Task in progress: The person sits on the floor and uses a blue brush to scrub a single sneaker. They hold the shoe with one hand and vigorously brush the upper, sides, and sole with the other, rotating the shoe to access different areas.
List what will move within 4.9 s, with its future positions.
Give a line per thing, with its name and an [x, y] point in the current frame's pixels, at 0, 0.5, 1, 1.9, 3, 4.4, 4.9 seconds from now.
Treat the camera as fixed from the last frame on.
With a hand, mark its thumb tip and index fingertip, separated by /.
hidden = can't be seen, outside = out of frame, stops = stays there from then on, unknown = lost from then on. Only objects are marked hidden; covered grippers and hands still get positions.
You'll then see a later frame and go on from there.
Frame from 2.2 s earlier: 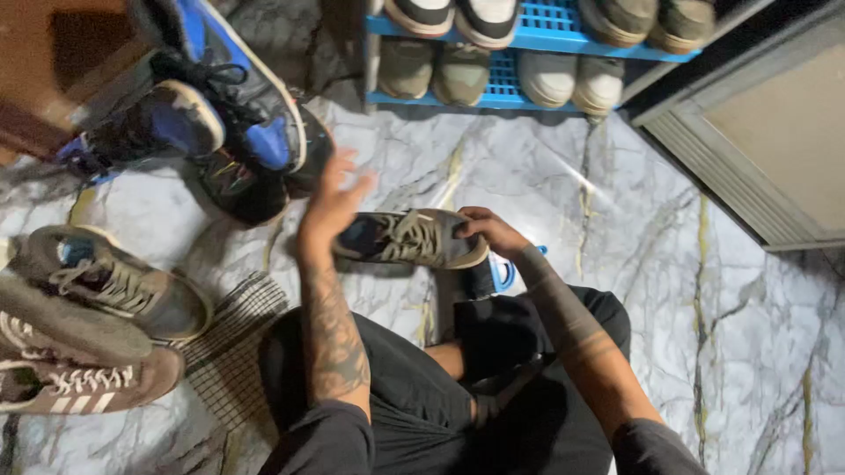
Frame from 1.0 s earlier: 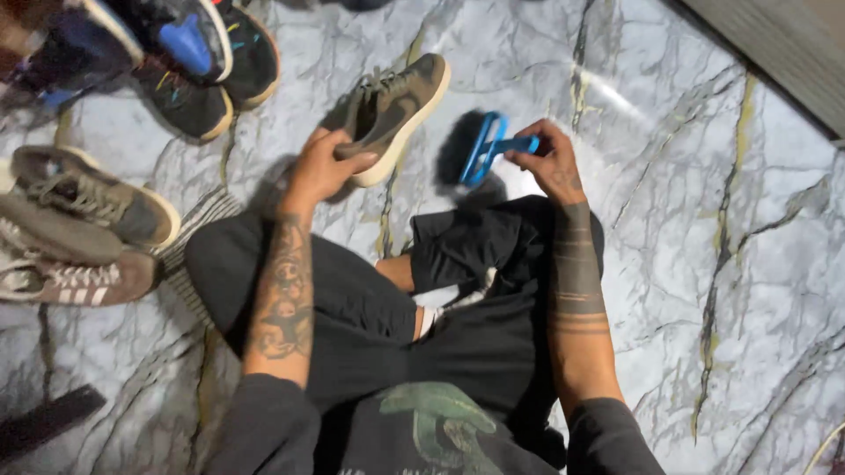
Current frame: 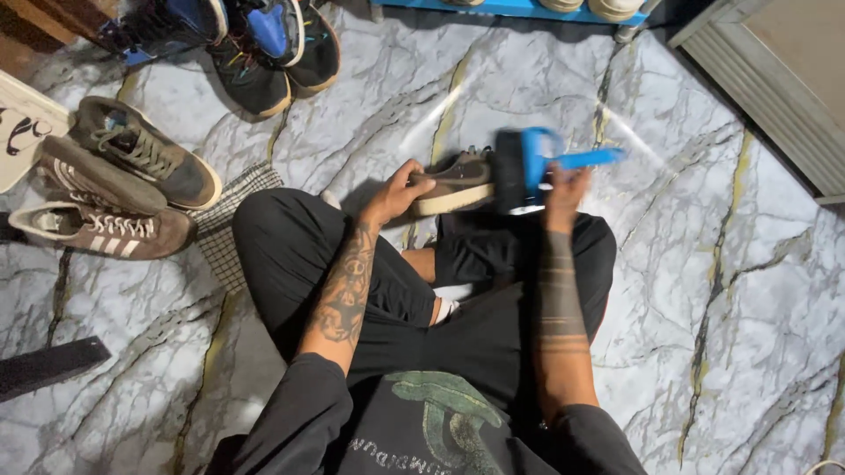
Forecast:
brown and olive sneaker: [462, 182] [470, 171] [477, 169] [478, 167] [474, 167] [485, 155] [477, 154]
blue hand brush with black bristles: [539, 166] [585, 158] [580, 160] [576, 158] [493, 170] [506, 175] [503, 166]
left hand: [431, 183]/[422, 179] [437, 175]/[434, 166] [444, 173]/[440, 166] [440, 168]/[437, 164] [438, 168]/[440, 159] stops
right hand: [551, 167]/[564, 163] [600, 163]/[610, 164] [589, 157]/[614, 159] [590, 161]/[596, 164] [504, 170]/[516, 167] [515, 177]/[535, 162] [510, 164]/[530, 158]

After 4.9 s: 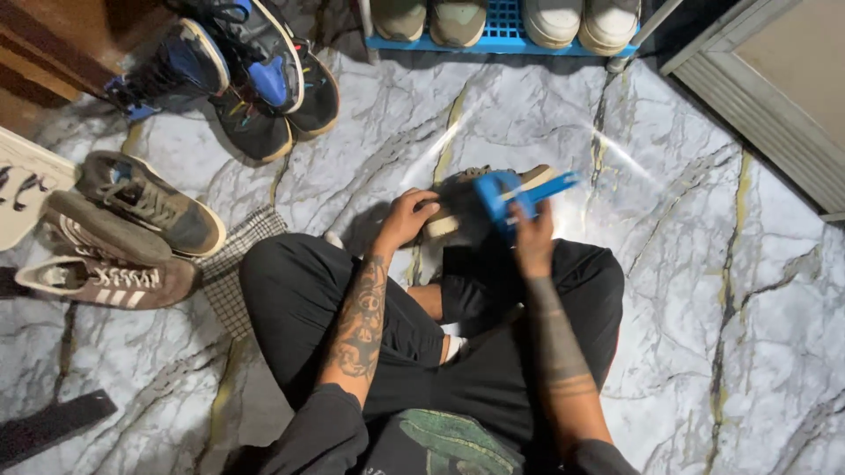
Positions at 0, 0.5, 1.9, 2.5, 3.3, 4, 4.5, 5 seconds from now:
blue hand brush with black bristles: [502, 203] [523, 195] [517, 193] [598, 186] [547, 193] [522, 206] [498, 215] [493, 212]
left hand: [437, 205]/[437, 195] [436, 207]/[439, 197] [437, 212]/[441, 204] [440, 213]/[446, 201] [440, 221]/[445, 211] [435, 213]/[440, 203] stops
right hand: [509, 202]/[528, 194] [540, 195]/[553, 187] [527, 193]/[548, 183] [610, 184]/[630, 185] [562, 190]/[583, 184] [533, 211]/[549, 203] [508, 217]/[526, 199] [501, 213]/[515, 206]

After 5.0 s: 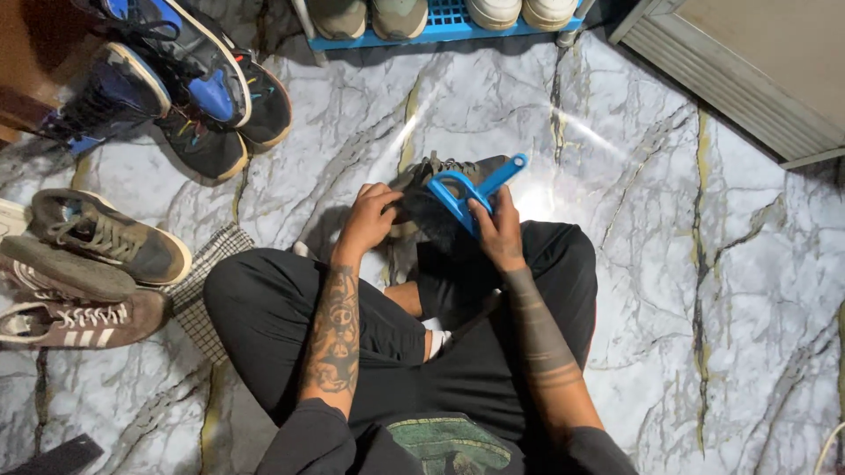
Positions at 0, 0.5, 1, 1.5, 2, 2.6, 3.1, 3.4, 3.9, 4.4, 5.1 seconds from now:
brown and olive sneaker: [446, 187] [443, 176] [429, 184] [433, 185] [427, 176] [401, 201] [398, 194] [422, 184] [408, 201] [411, 180] [414, 190]
blue hand brush with black bristles: [461, 203] [456, 200] [492, 176] [527, 163] [535, 167] [465, 191] [480, 172] [426, 211] [480, 175] [439, 208] [487, 183]
left hand: [396, 208]/[401, 198] [397, 203]/[402, 189] [400, 206]/[405, 190] [402, 206]/[407, 189] [388, 189]/[381, 185] [347, 177]/[369, 191] [337, 174]/[359, 196] [356, 176]/[374, 195] [398, 208]/[380, 222] [384, 197]/[381, 192] [391, 205]/[395, 192]
right hand: [469, 204]/[482, 194] [464, 202]/[480, 187] [508, 176]/[517, 172] [537, 162]/[558, 153] [544, 165]/[554, 171] [480, 189]/[511, 179] [494, 172]/[529, 164] [442, 219]/[455, 211] [479, 178]/[489, 182] [440, 219]/[439, 215] [484, 197]/[483, 195]

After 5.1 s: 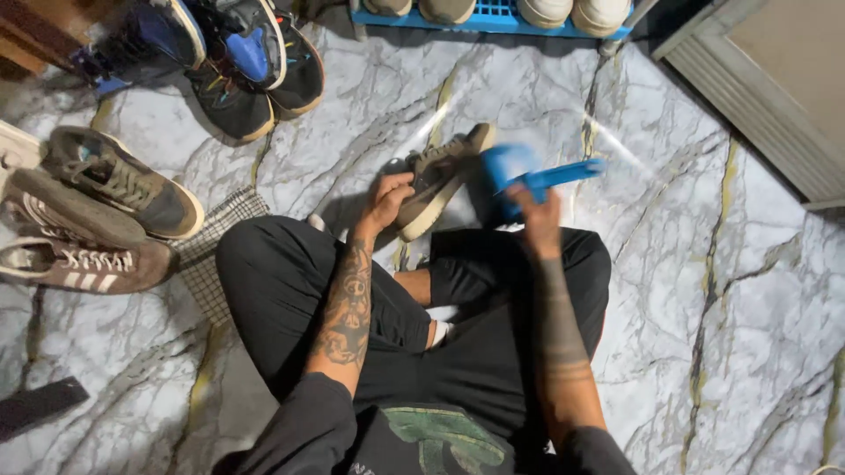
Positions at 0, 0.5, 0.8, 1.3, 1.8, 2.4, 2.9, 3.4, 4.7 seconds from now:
brown and olive sneaker: [440, 178] [436, 184] [438, 196] [431, 201] [427, 196] [428, 183] [434, 181] [428, 205] [433, 189]
blue hand brush with black bristles: [515, 181] [463, 213] [536, 171] [517, 174] [497, 195] [461, 208] [455, 209] [495, 179] [537, 162]
left hand: [415, 190]/[419, 178] [401, 178]/[417, 182] [397, 173]/[424, 184] [395, 169]/[421, 184] [394, 165]/[422, 183] [389, 159]/[418, 180] [404, 178]/[421, 185] [431, 206]/[420, 212] [397, 200]/[401, 203]
right hand: [510, 195]/[509, 192] [468, 218]/[483, 204] [537, 171]/[541, 176] [520, 178]/[528, 181] [499, 198]/[510, 193] [467, 215]/[475, 210] [461, 214]/[464, 203] [498, 182]/[508, 178] [533, 166]/[551, 155]

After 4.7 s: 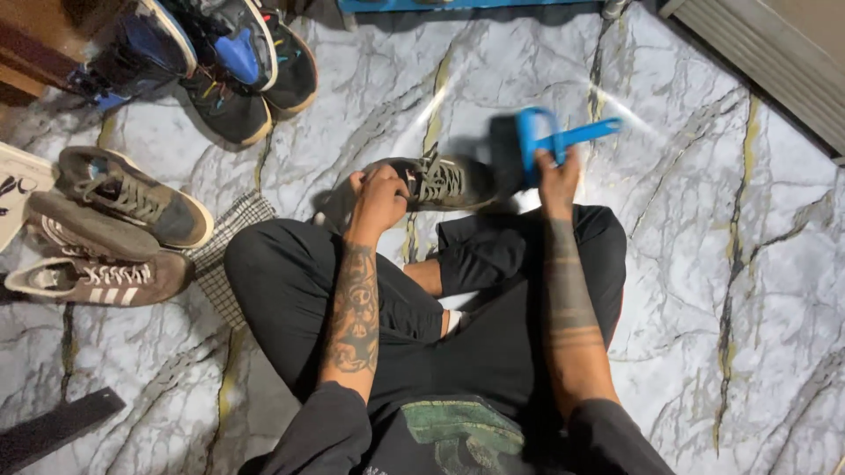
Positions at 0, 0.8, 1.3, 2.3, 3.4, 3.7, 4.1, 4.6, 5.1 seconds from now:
brown and olive sneaker: [433, 183] [422, 173] [396, 178] [400, 175] [424, 170] [426, 167] [418, 174] [429, 171] [432, 164]
blue hand brush with black bristles: [539, 146] [530, 147] [469, 162] [470, 161] [516, 138] [525, 124] [500, 126] [513, 120] [549, 131]
left hand: [397, 199]/[402, 201] [381, 168]/[361, 154] [411, 169]/[401, 152] [409, 168]/[391, 139] [412, 166]/[400, 138] [416, 166]/[401, 139] [413, 169]/[405, 140] [411, 170]/[401, 141] [405, 164]/[389, 137]
right hand: [535, 151]/[553, 138] [529, 155]/[545, 151] [471, 179]/[497, 151] [473, 183]/[496, 159] [517, 148]/[540, 130] [527, 133]/[546, 124] [502, 141]/[527, 118] [516, 131]/[534, 121] [548, 141]/[567, 133]

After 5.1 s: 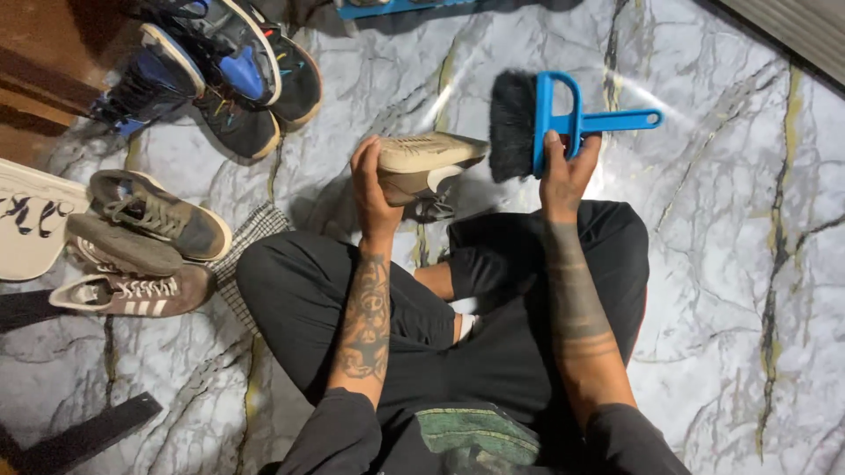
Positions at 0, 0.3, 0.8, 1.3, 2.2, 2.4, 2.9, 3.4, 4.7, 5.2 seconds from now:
brown and olive sneaker: [425, 168] [414, 165] [411, 154] [405, 154] [395, 138] [392, 140] [402, 159] [404, 155] [402, 164] [419, 168]
blue hand brush with black bristles: [552, 124] [507, 146] [540, 142] [517, 137] [521, 133] [474, 142] [490, 138] [508, 137] [507, 158] [529, 151]
left hand: [399, 168]/[379, 143] [377, 171]/[353, 138] [372, 165]/[343, 134] [372, 168]/[339, 135] [358, 166]/[317, 147] [361, 166]/[319, 144] [373, 165]/[352, 128] [365, 160]/[343, 138] [344, 154]/[353, 138] [374, 163]/[372, 137]
right hand: [551, 134]/[571, 124] [514, 157]/[532, 142] [539, 150]/[563, 140] [523, 146]/[540, 136] [519, 141]/[536, 134] [485, 155]/[496, 151] [498, 148]/[513, 136] [509, 146]/[524, 136] [508, 161]/[517, 161] [529, 153]/[545, 151]

